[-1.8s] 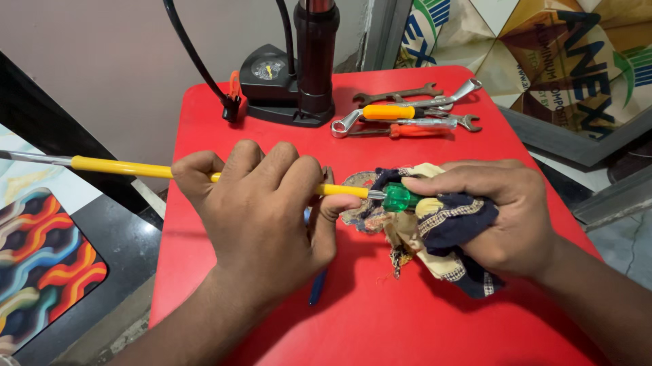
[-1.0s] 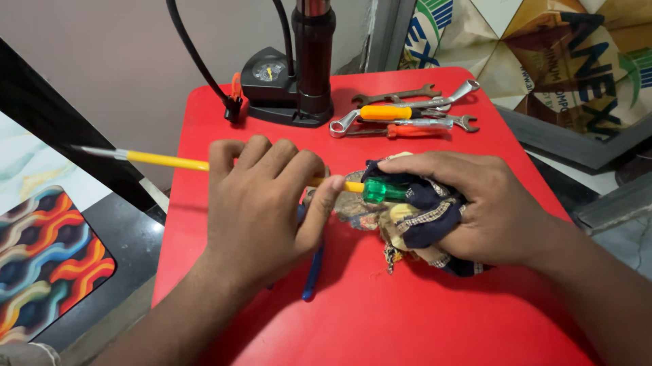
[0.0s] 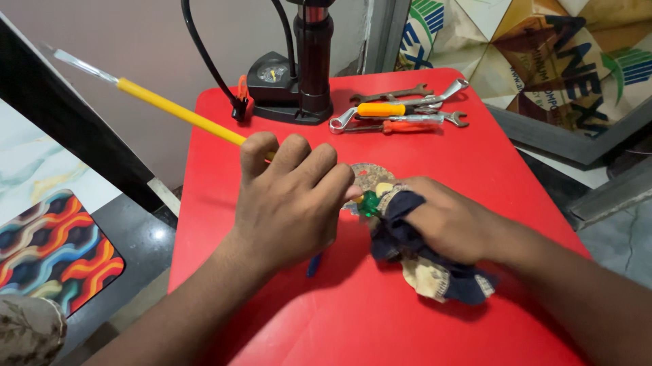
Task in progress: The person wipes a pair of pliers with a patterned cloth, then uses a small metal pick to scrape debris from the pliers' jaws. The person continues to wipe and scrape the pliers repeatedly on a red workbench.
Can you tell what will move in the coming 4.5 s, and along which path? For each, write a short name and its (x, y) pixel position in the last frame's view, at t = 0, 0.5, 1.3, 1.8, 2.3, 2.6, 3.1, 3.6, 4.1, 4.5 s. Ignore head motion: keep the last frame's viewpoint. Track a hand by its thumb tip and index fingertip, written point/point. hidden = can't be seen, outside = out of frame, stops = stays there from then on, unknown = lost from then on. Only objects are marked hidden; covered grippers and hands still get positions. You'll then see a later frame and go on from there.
long yellow screwdriver with green handle: (267, 153) (278, 172) (306, 116) (269, 94) (390, 216) (393, 235) (333, 211) (241, 199) (332, 126) (386, 102)
navy and cream patterned cloth: (418, 244) (423, 264) (452, 171) (407, 232) (428, 251) (415, 230) (427, 174) (447, 172) (413, 204) (413, 204)
left hand: (355, 180)/(334, 183) (341, 177)/(321, 185) (280, 107)/(259, 118) (319, 136)/(336, 149) (378, 254)/(380, 274) (368, 289)/(355, 304) (295, 237)/(282, 252) (187, 223)/(190, 210) (288, 147)/(273, 145) (363, 107)/(360, 101)
right hand: (393, 209)/(372, 226) (397, 237)/(351, 199) (449, 121)/(441, 139) (387, 192)/(369, 184) (391, 264)/(391, 220) (398, 216)/(402, 197) (403, 166)/(437, 150) (451, 138)/(457, 117) (376, 230)/(370, 202) (373, 233)/(364, 203)

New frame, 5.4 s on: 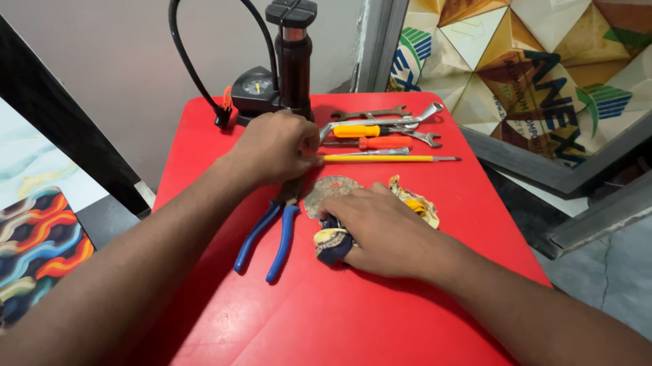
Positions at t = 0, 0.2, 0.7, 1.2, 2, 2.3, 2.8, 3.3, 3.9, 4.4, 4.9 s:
navy and cream patterned cloth: (372, 224) (370, 223) (361, 193) (372, 204) (402, 178) (364, 206) (401, 168) (393, 173) (367, 187) (409, 149) (368, 186)
blue-handled pliers: (281, 213) (281, 213) (276, 211) (275, 211) (323, 197) (338, 196) (341, 208) (341, 197) (327, 194) (325, 188) (319, 193)
left hand: (318, 164)/(308, 150) (313, 154)/(297, 149) (310, 238)/(257, 218) (295, 220)/(263, 214) (359, 214)/(355, 200) (370, 228)/(358, 186) (357, 234)/(363, 166) (357, 224)/(344, 156) (338, 215)/(332, 147) (343, 210)/(330, 149) (338, 221)/(334, 131)
right hand: (335, 251)/(328, 220) (336, 249)/(321, 215) (351, 202)/(364, 163) (372, 188)/(372, 173) (392, 165)/(433, 162) (352, 215)/(342, 181) (418, 142)/(416, 121) (409, 169)/(390, 122) (368, 195)/(346, 165) (427, 135)/(421, 104) (374, 187)/(360, 151)

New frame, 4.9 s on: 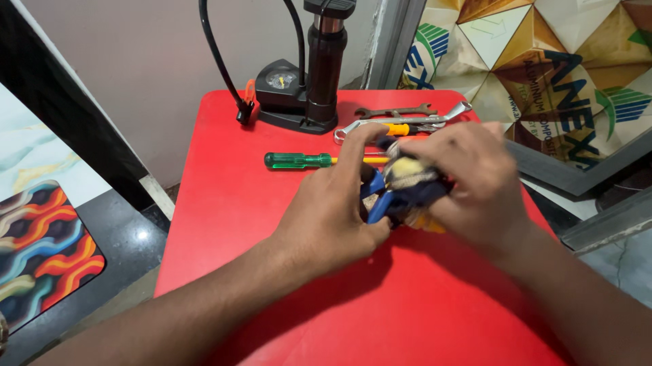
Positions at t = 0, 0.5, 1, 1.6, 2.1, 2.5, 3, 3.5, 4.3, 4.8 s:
navy and cream patterned cloth: (413, 186) (403, 224) (449, 171) (405, 222) (419, 218) (418, 226) (460, 169) (424, 175) (397, 190) (399, 204)
blue-handled pliers: (379, 193) (380, 191) (365, 173) (382, 169) (390, 169) (382, 168) (377, 154) (399, 156) (374, 137) (376, 139)
left hand: (380, 222)/(381, 126) (381, 219)/(380, 124) (393, 202)/(376, 171) (408, 179)/(378, 128) (394, 222)/(398, 154) (377, 215)/(383, 169) (378, 172)/(383, 168) (384, 183)/(392, 163) (356, 150)/(363, 131) (348, 149)/(364, 133)
right hand: (417, 187)/(409, 148) (408, 221)/(390, 188) (476, 157)/(463, 112) (404, 204)/(400, 146) (427, 197)/(431, 126) (418, 195)/(403, 163) (521, 129)/(524, 113) (398, 192)/(435, 138) (401, 200)/(379, 171) (413, 197)/(389, 184)

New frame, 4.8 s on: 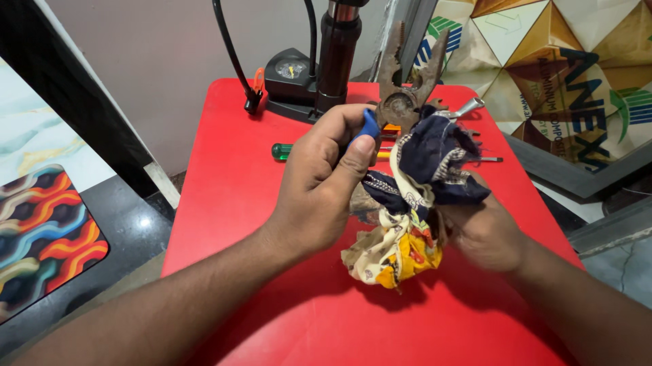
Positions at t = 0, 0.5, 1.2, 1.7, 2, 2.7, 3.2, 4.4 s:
navy and cream patterned cloth: (413, 198) (448, 173) (413, 206) (417, 213) (452, 185) (405, 244) (393, 237) (404, 291)
blue-handled pliers: (394, 130) (399, 130) (410, 150) (363, 172) (326, 157) (372, 187) (360, 175) (324, 158)
left hand: (369, 138)/(385, 123) (372, 142)/(383, 125) (389, 162)/(394, 145) (350, 120)/(394, 162) (250, 79)/(351, 135) (338, 163)/(394, 158) (343, 157)/(367, 153) (261, 65)/(318, 115)
right hand: (427, 191)/(402, 177) (460, 168)/(444, 167) (416, 216)/(400, 187) (408, 212)/(389, 195) (461, 172)/(469, 130) (393, 234)/(429, 203) (376, 245)/(371, 186) (434, 365)/(357, 269)

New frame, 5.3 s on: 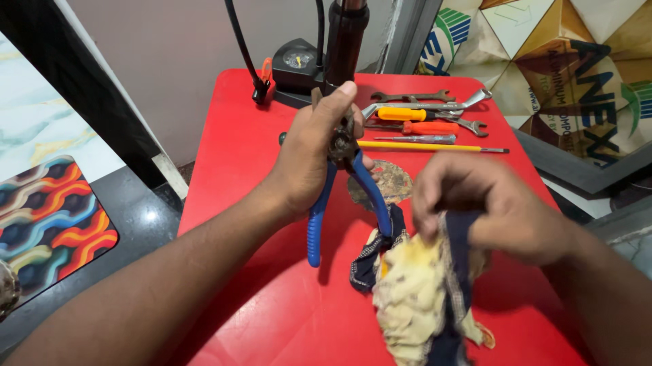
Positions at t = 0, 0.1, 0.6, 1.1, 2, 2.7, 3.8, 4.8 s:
navy and cream patterned cloth: (420, 290) (415, 297) (427, 302) (436, 289) stops
blue-handled pliers: (344, 168) (342, 165) (332, 157) (330, 157) (382, 161) (353, 129) (358, 177) (353, 174)
small clear-handled metal pick: (416, 138) (416, 138) (416, 138) (416, 138) (416, 138) (416, 138) (422, 145) (431, 160)
left hand: (343, 88)/(353, 133) (330, 82)/(349, 129) (314, 79)/(337, 121) (306, 75)/(335, 118) (435, 202)/(450, 184) (344, 160)/(345, 142) (362, 199)/(359, 164) (346, 189)/(344, 172)
right hand: (442, 236)/(429, 217) (458, 265)/(454, 250) (439, 306)/(427, 276) (531, 245)/(432, 233) (379, 237)/(425, 107) (435, 148)/(444, 134) (436, 156)/(441, 142) (434, 172)/(429, 146)

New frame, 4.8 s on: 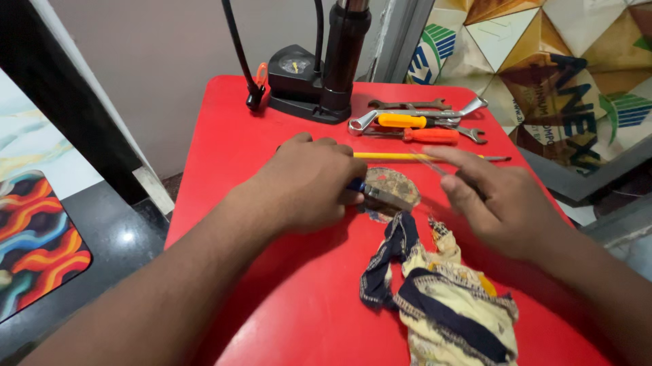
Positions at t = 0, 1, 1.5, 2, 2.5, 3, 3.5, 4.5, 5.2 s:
blue-handled pliers: (357, 190) (354, 204) (358, 206) (356, 205) (355, 206) (355, 204) (357, 204) (361, 200) (366, 205)
small clear-handled metal pick: (448, 177) (414, 210) (410, 208) (405, 209) (401, 209) (401, 208) (400, 206) (425, 208) (431, 206)
left hand: (349, 206)/(346, 189) (350, 223)/(345, 209) (347, 216)/(339, 210) (348, 227)/(352, 206) (349, 230)/(351, 208) (355, 228)/(352, 204) (360, 228)/(356, 205) (349, 220)/(339, 208) (353, 218)/(348, 208)
right hand: (441, 187)/(434, 160) (430, 240)/(413, 217) (431, 240)/(409, 214) (423, 239)/(410, 217) (423, 245)/(410, 221) (421, 245)/(412, 221) (421, 242)/(413, 217) (448, 231)/(433, 219) (444, 231)/(433, 220)

